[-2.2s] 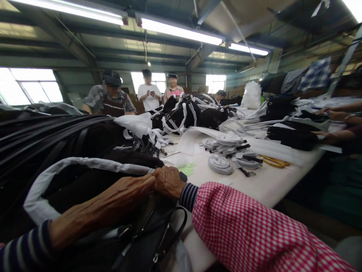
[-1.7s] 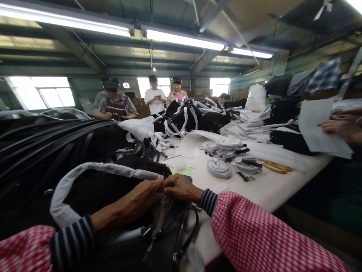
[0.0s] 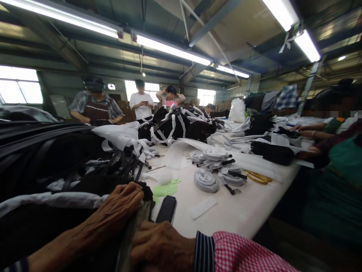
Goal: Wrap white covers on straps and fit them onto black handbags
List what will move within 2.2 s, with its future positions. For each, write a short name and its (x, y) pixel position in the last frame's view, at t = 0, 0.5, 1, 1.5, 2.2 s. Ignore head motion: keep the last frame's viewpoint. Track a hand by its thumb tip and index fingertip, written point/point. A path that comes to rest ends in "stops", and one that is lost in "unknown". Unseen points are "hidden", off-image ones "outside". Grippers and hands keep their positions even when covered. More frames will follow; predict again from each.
black zippered handbag with white-wrapped handles: (93, 238) (88, 235) (87, 242) (86, 250) (83, 256)
small white cover strip: (204, 208) (204, 208) (204, 208) (192, 216) hidden
right hand: (139, 266)/(138, 269) (180, 173)/(177, 171) (187, 155)/(186, 159) (200, 210)/(202, 211) (180, 195)/(180, 195)

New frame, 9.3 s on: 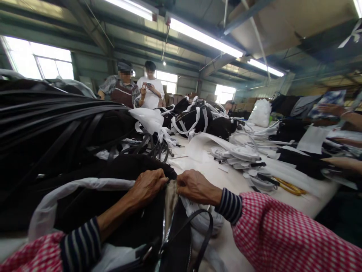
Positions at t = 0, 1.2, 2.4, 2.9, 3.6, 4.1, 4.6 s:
black zippered handbag with white-wrapped handles: (122, 223) (120, 221) (123, 216) (129, 212) (137, 205) (128, 216) (128, 218)
coiled white-wrapped strap with metal clasps: (201, 215) (191, 211) (189, 215) (184, 212) (198, 208) stops
right hand: (181, 188)/(181, 192) (169, 191)/(169, 189) (168, 191)/(167, 189) (166, 191)/(168, 188) (185, 188)/(185, 188) (200, 170)/(203, 173) (178, 163)/(183, 168)

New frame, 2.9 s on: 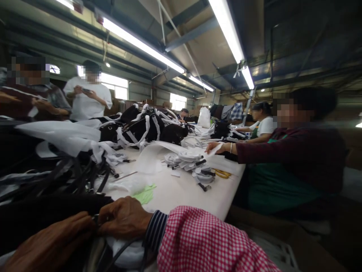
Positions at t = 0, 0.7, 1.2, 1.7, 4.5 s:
black zippered handbag with white-wrapped handles: outside outside outside outside (49, 231)
coiled white-wrapped strap with metal clasps: (127, 249) (142, 236) (139, 238) (137, 239) (135, 245)
right hand: (97, 234)/(100, 228) (126, 217)/(126, 217) (146, 187)/(149, 189) (106, 192)/(118, 194) (99, 215)/(110, 220)

